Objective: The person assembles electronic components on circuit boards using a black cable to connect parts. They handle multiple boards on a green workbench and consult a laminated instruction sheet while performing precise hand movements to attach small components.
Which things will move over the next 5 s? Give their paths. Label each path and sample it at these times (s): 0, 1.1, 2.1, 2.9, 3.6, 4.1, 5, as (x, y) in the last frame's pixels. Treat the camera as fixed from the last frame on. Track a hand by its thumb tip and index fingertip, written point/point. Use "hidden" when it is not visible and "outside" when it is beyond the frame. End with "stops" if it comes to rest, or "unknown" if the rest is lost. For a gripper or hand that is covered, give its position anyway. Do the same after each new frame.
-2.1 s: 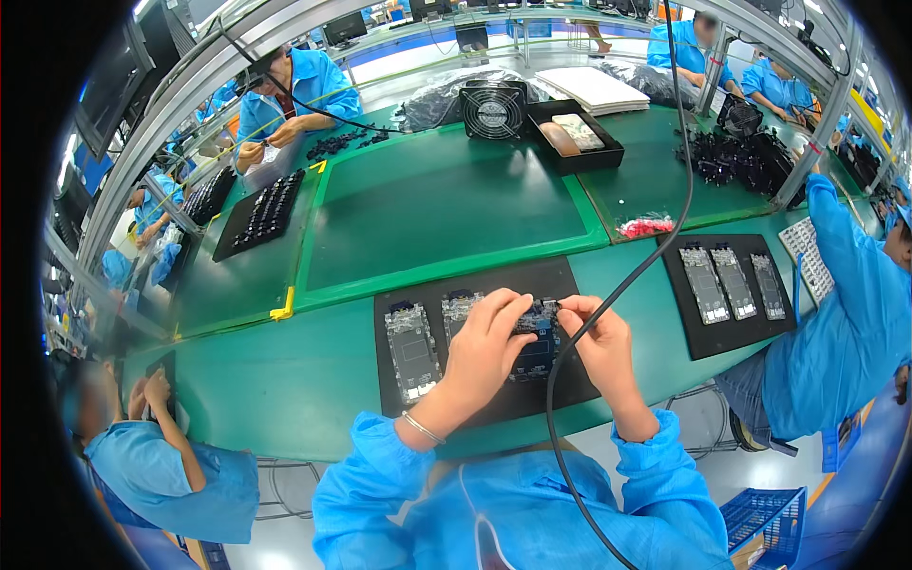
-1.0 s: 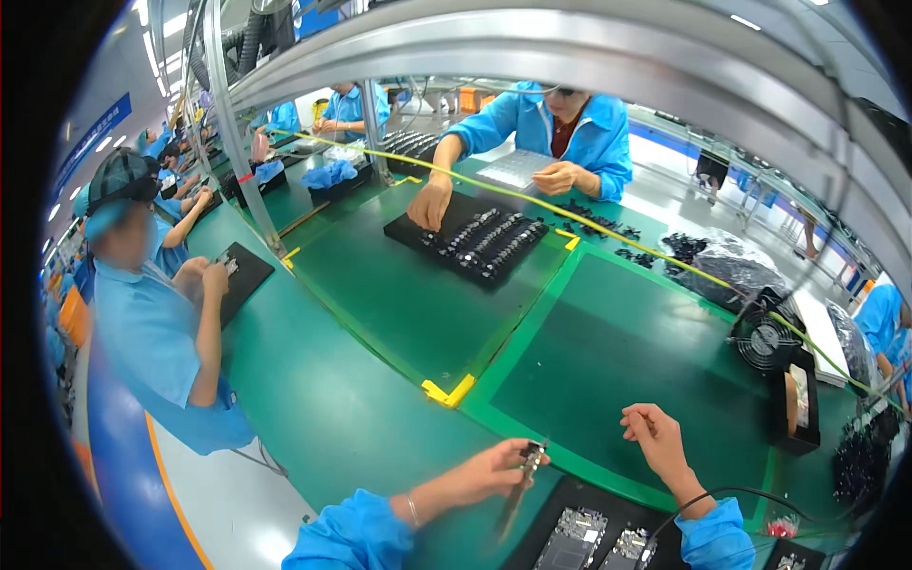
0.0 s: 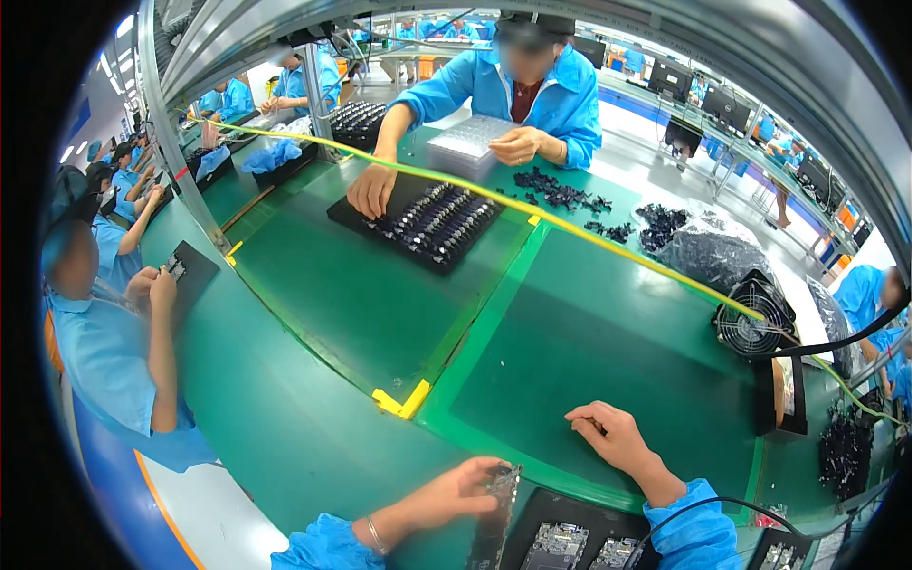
phone circuit board: (494, 516) (497, 510) (493, 510) (491, 513) (494, 502) (554, 548) outside
left hand: (495, 502)/(503, 464) (491, 502)/(500, 466) (491, 504)/(498, 466) (490, 502)/(496, 465) (491, 478)/(495, 442) (538, 531)/(540, 517) (546, 567)/outside
right hand: (574, 425)/(570, 417) (570, 423)/(566, 415) (608, 389)/(592, 390) (584, 417)/(580, 420) (583, 428)/(584, 420) (595, 522)/(590, 501) (594, 563)/(606, 553)

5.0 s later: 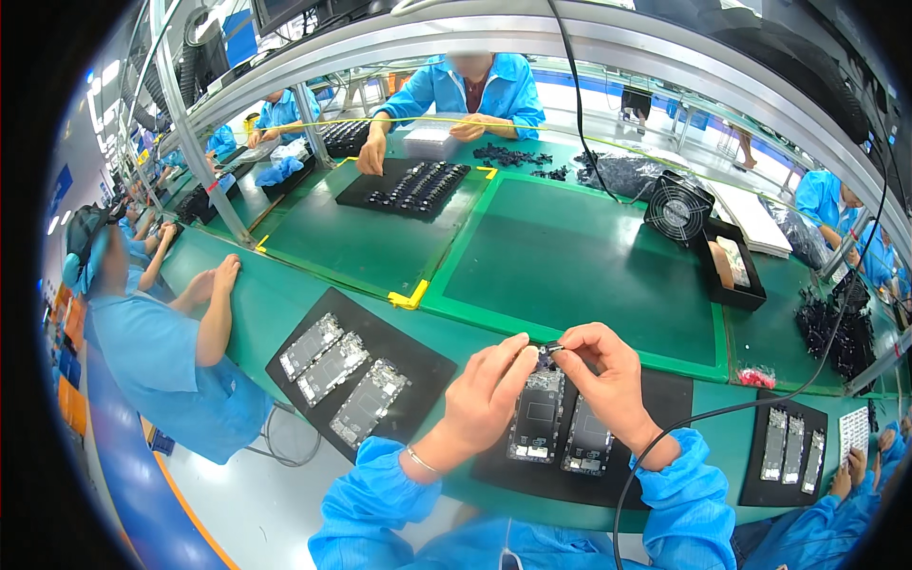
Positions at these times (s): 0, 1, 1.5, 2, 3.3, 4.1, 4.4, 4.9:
phone circuit board: (547, 359) (652, 461) (659, 421) stops
phone circuit board: (590, 435) (590, 435) (590, 435) (593, 434) (578, 408) (496, 347) (499, 345) (557, 389)
left hand: (523, 370)/(532, 348) (567, 399)/(570, 362) (653, 421)/(662, 388) (608, 421)/(618, 372) (562, 406)/(569, 382) (486, 363)/(487, 346) (489, 360)/(489, 342) (526, 373)/(531, 350)
right hand: (557, 355)/(564, 344) (598, 370)/(596, 367) (691, 343)/(692, 346) (661, 357)/(662, 360) (603, 366)/(603, 368) (517, 355)/(519, 341) (519, 356)/(520, 343) (554, 344)/(553, 337)

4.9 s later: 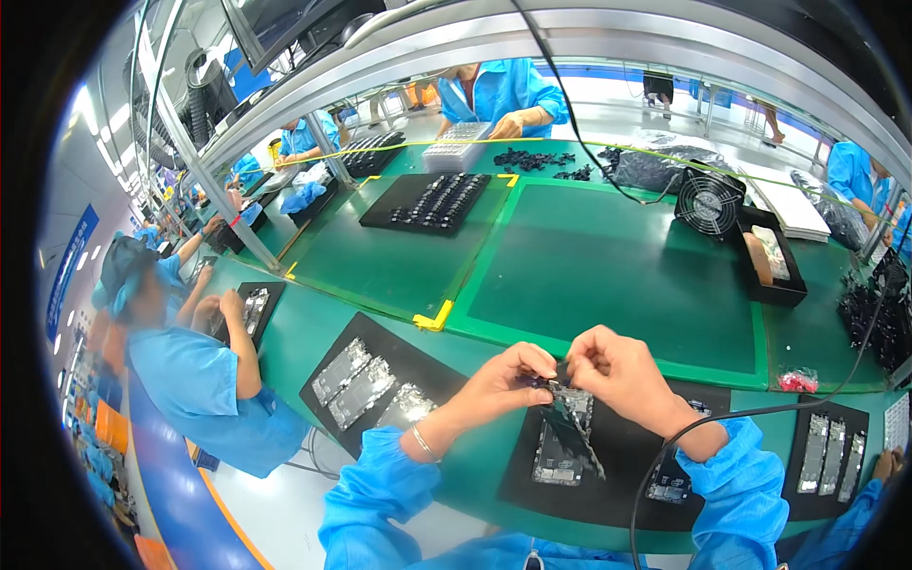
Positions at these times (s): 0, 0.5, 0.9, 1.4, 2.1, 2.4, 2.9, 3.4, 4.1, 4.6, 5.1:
phone circuit board: (675, 463) (675, 463) (675, 463) (675, 463) (675, 463) (675, 463) (675, 463) (675, 463) (783, 487) (858, 442) (836, 457)
phone circuit board: (570, 423) (620, 440) (624, 429) (624, 429) (624, 429) (624, 429) (624, 429) (624, 429) (695, 472) (828, 438) (810, 458)
phone circuit board: (560, 443) (560, 443) (561, 442) (538, 442) (535, 455) (535, 457) (548, 430) (546, 430) (615, 464) (793, 441) (798, 449)
black foam mat: (618, 453) (618, 453) (618, 453) (618, 453) (618, 453) (618, 453) (618, 453) (621, 440) (678, 479) (817, 449) (818, 449)
left hand: (547, 399)/(551, 375) (642, 402)/(642, 382) (569, 423)/(573, 380) (535, 438)/(536, 397) (526, 450)/(520, 415) (526, 449)/(522, 417) (534, 417)/(542, 377) (536, 417)/(545, 371) (571, 471)/(574, 455) (779, 467)/(777, 451) (617, 442)/(629, 399)
right hand: (576, 367)/(575, 359) (646, 356)/(649, 354) (632, 376)/(635, 372) (581, 385)/(580, 379) (556, 431)/(556, 424) (556, 432)/(558, 426) (677, 403)/(678, 399) (798, 398)/(798, 386) (760, 486)/(754, 484) (864, 451)/(864, 448) (849, 436)/(852, 426)

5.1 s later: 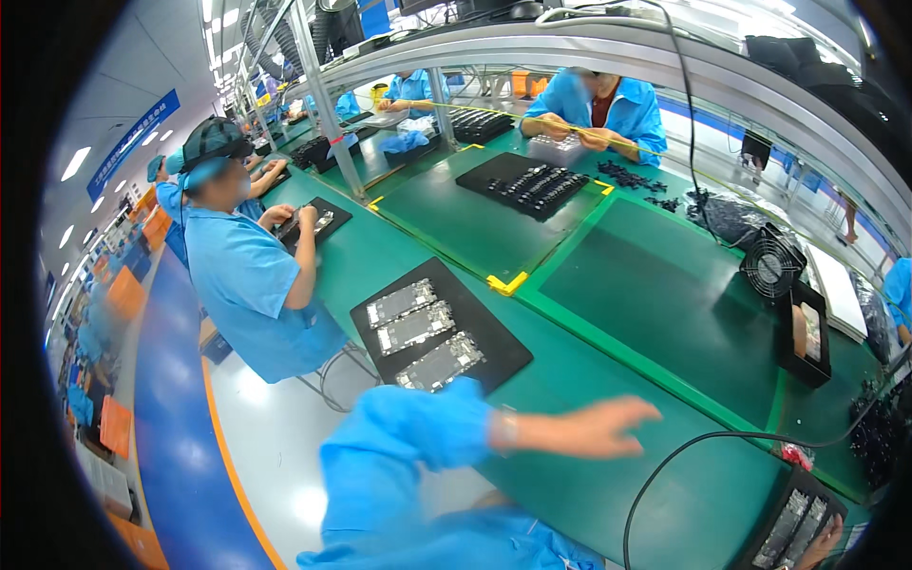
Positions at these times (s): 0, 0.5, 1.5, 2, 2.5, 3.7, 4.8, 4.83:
phone circuit board: (782, 529) (804, 530) stops
black foam mat: (436, 339) (445, 353) (610, 440) stops
phone circuit board: (400, 302) (405, 311) (561, 417) (585, 406) (592, 412) (568, 414) (570, 401) (570, 401)
phone circuit board: (415, 328) (419, 338) (598, 442) (594, 452) (594, 452) (594, 452) (621, 454) (620, 454)
phone circuit board: (439, 363) (449, 378) (656, 471) stops
left hand: (632, 445)/(654, 409) (372, 301)/(371, 309) (582, 402)/(601, 371) (577, 407)/(589, 380) (574, 420)/(590, 400) (597, 406)/(615, 370) (616, 446)/(642, 425) (615, 447)/(642, 426)
right hand: (819, 526)/(825, 517) (605, 467)/(602, 447) (625, 424)/(635, 404) (607, 406)/(609, 394) (602, 416)/(607, 408) outside/(510, 559) (643, 443)/(652, 433) (643, 444)/(652, 434)

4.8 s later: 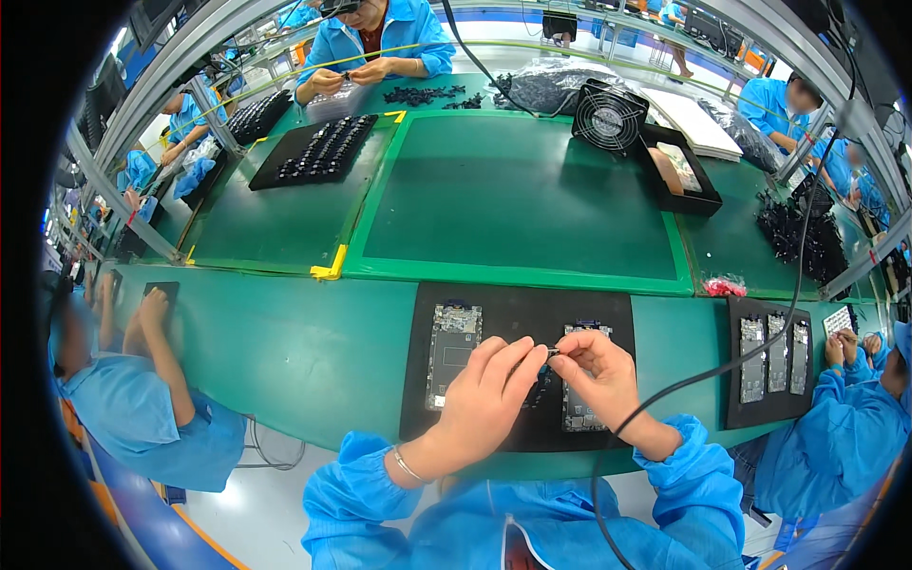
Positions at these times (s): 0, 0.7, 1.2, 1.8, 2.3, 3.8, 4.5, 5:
phone circuit board: (539, 378) (545, 378) (527, 350) (527, 350) (527, 350) (527, 350) (527, 350) (509, 361)
phone circuit board: (586, 380) (586, 380) (586, 380) (603, 378) (619, 391) (589, 393) (590, 383) (592, 372)
left hand: (527, 380)/(540, 350) (518, 392)/(542, 363) (580, 349)/(577, 303) (591, 385)/(609, 349) (594, 404)/(620, 380) (573, 393)/(580, 370) (581, 379)/(590, 337) (518, 346)/(523, 300)
right hand: (554, 362)/(558, 347) (556, 374)/(561, 363) (636, 332)/(633, 324) (626, 361)/(624, 348) (629, 387)/(634, 377) (614, 376)/(609, 363) (615, 324)/(612, 323) (603, 331)/(598, 332)

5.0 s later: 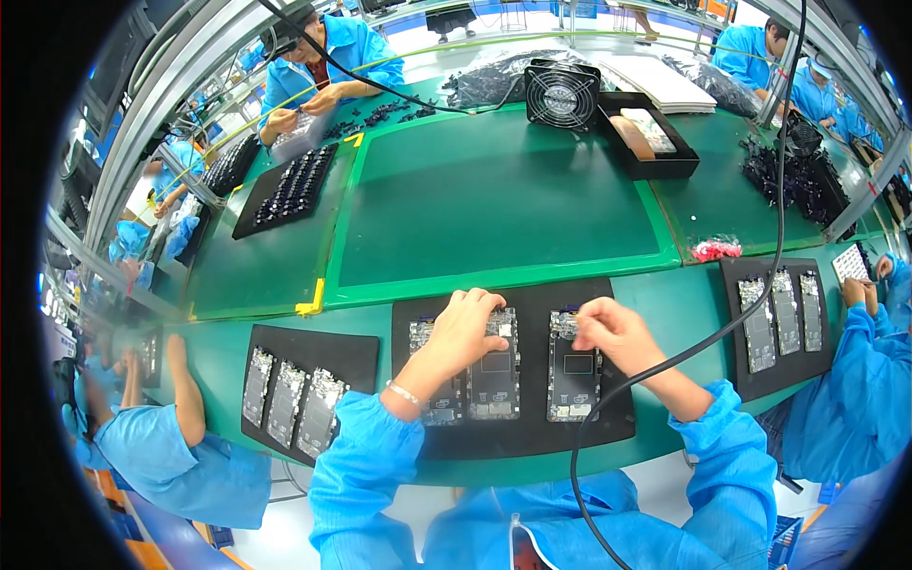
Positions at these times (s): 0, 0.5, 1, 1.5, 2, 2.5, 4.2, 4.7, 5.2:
black foam mat: (510, 369) (510, 369) (510, 369) (510, 369) (510, 369) (510, 369) (603, 368) hidden hidden
phone circuit board: (433, 378) (433, 378) (433, 378) (433, 378) (395, 398) (389, 401) (527, 379) hidden hidden
phone circuit board: (493, 365) (482, 377) (482, 379) (490, 372) (490, 372) (490, 372) (599, 361) hidden hidden
phone circuit board: (573, 366) (573, 366) (573, 366) (573, 366) (573, 366) (573, 366) (673, 350) hidden hidden
left hand: (502, 348)/(499, 302) (484, 372)/(478, 324) (483, 372)/(477, 325) (462, 345)/(446, 291) (420, 371)/(409, 328) (423, 372)/(410, 329) (492, 409)/(484, 381) (655, 373)/(663, 354) (571, 393)/(581, 368)
right hand: (583, 321)/(580, 323) (503, 323)/(502, 325) (502, 327)/(500, 328) (540, 305)/(537, 308) (443, 328)/(443, 331) (441, 336)/(440, 336) (722, 354)/(718, 346) unknown

